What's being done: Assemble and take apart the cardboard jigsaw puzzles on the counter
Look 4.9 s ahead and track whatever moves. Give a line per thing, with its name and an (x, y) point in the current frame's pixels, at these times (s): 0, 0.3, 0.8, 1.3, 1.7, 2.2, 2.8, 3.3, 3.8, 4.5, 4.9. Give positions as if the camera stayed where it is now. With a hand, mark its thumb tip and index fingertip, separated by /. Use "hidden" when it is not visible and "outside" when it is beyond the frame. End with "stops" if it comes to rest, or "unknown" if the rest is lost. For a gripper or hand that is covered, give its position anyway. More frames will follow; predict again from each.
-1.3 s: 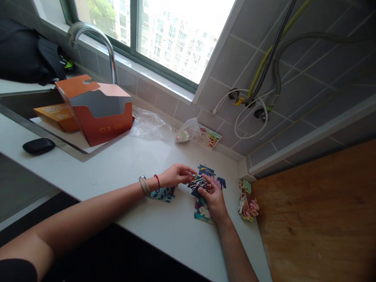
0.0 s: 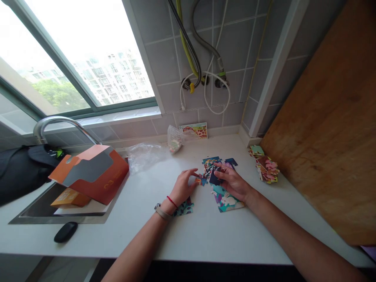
stack of jigsaw pieces: (213, 173) (213, 173) (208, 178) (207, 182) (211, 178) (211, 178) (210, 179) (212, 174) (214, 172) stops
maroon and teal jigsaw piece: (189, 206) (189, 206) (189, 206) (189, 206) (189, 206) (189, 206) (187, 202) (186, 200) (185, 200) (185, 202) (188, 198)
left hand: (198, 181)/(199, 170) (202, 186)/(201, 171) (201, 179)/(196, 172) (194, 179)/(192, 173) (179, 212)/(183, 180) (185, 218)/(190, 180) (187, 219)/(183, 194) (183, 198)/(186, 187) (182, 193)/(183, 193) (182, 212)/(183, 200) (184, 209)/(186, 194)
right hand: (214, 171)/(212, 164) (214, 171)/(211, 164) (210, 178)/(207, 167) (208, 183)/(203, 172) (210, 177)/(206, 168) (211, 176)/(207, 167) (211, 177)/(207, 168) (212, 174)/(209, 164) (214, 171)/(214, 163) stops

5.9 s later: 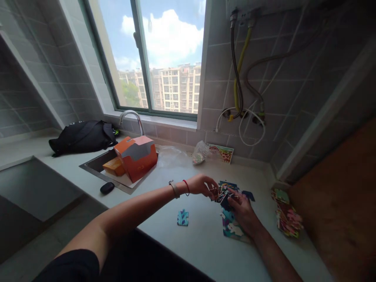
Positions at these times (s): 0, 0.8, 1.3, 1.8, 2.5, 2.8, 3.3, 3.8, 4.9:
stack of jigsaw pieces: (224, 197) (228, 197) (229, 197) (230, 197) (228, 198) (236, 194) (249, 192) stops
rabbit and lotus jigsaw section: (233, 225) (233, 225) (233, 225) (233, 225) (233, 225) (233, 225) (233, 225) (239, 221) (221, 197)
light blue leaf-pattern jigsaw piece: (183, 218) (186, 217) (187, 218) (188, 211) (213, 192) (226, 188) hidden hidden hidden
pink lotus jigsaw pieces: hidden hidden hidden hidden hidden hidden (235, 198) (236, 198) (221, 184)
left hand: (216, 202)/(219, 191) (180, 227)/(187, 209) (180, 222)/(187, 211) (188, 213)/(190, 205) (213, 194)/(209, 191) (228, 190)/(224, 189) (229, 206)/(231, 183) (232, 200)/(232, 186) (215, 174)/(216, 172)
right hand: (229, 198)/(226, 188) (232, 195)/(228, 187) (232, 195)/(229, 188) (232, 195)/(229, 188) (231, 197)/(227, 188) (238, 191)/(236, 186) (254, 188)/(251, 190) stops

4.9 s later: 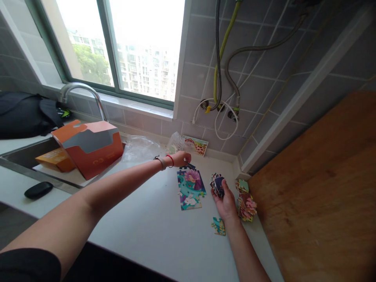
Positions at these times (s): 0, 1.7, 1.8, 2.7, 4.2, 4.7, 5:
left hand: (187, 167)/(189, 164) (211, 172)/(205, 172) (211, 170)/(207, 171) (208, 182)/(212, 172) (192, 181)/(199, 176) (192, 172)/(199, 169) (192, 171)/(196, 165)

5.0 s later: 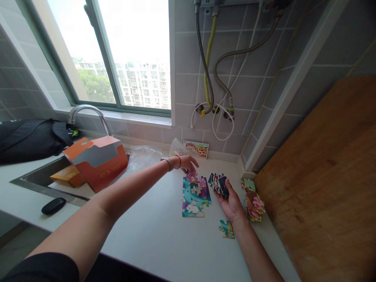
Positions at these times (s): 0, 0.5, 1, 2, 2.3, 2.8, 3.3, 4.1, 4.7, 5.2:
pink lotus jigsaw pieces: (195, 183) (196, 185) (196, 187) (187, 178) (184, 175) (186, 182) (186, 190) (185, 197) (184, 195) (186, 206)
left hand: (194, 175)/(198, 169) (195, 183)/(196, 174) (191, 190)/(194, 182) unknown

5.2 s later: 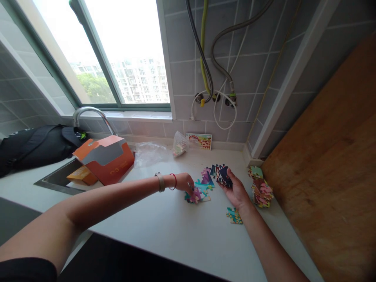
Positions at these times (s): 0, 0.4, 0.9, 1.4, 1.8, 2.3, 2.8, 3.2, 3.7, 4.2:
stack of jigsaw pieces: (222, 175) (223, 176) (216, 179) (218, 180) (217, 178) (215, 180) (216, 179) (215, 181) (175, 203) (179, 194)
large clear plastic bag: (152, 153) (152, 153) (152, 153) (152, 153) (152, 153) (152, 153) (152, 152) (150, 160) (155, 202) (150, 198)
pink lotus jigsaw pieces: (193, 196) (196, 199) (203, 172) (207, 173) hidden hidden hidden hidden hidden hidden
left hand: (193, 196)/(194, 191) (192, 201)/(198, 189) (209, 166)/(207, 168) (207, 172)/(211, 171) (180, 168)/(179, 160) (146, 162)/(147, 157) (169, 161)/(166, 154) (162, 167)/(158, 154) (146, 205)/(151, 194) (148, 206)/(153, 196)
right hand: (227, 169)/(225, 170) (228, 169)/(226, 170) (220, 174)/(218, 172) (216, 174)/(213, 175) (220, 171)/(217, 172) (220, 171)/(217, 174) (221, 171)/(218, 173) (219, 172)/(213, 173) (167, 191)/(161, 194) (171, 190)/(172, 181)

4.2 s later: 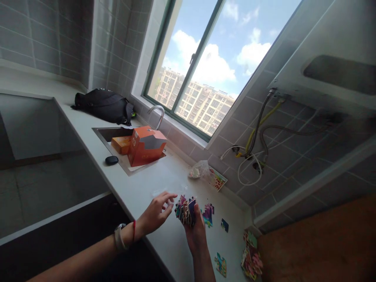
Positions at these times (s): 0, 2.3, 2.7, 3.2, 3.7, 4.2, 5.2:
stack of jigsaw pieces: (186, 211) (169, 187) stops
large clear plastic bag: (170, 199) (174, 188) (171, 193) stops
green and yellow jigsaw piece: (220, 264) (220, 264) (221, 262) (223, 260) (226, 228) (221, 220) (225, 216)
dark blue jigsaw corner piece: (224, 225) (224, 225) (224, 225) (224, 225) (224, 225) (221, 220) (224, 216)
left hand: (173, 204)/(177, 199) (193, 251)/(200, 255) (212, 243)/(219, 238) (203, 229)/(208, 219) (204, 231)/(206, 225) (203, 226)/(204, 224) (204, 231)/(205, 224)
right hand: (196, 204)/(192, 197) (179, 199)/(177, 193) (220, 260)/(218, 249) (219, 262)/(220, 250) (227, 232)/(226, 223) (222, 220)/(221, 214) (220, 219)/(223, 217)

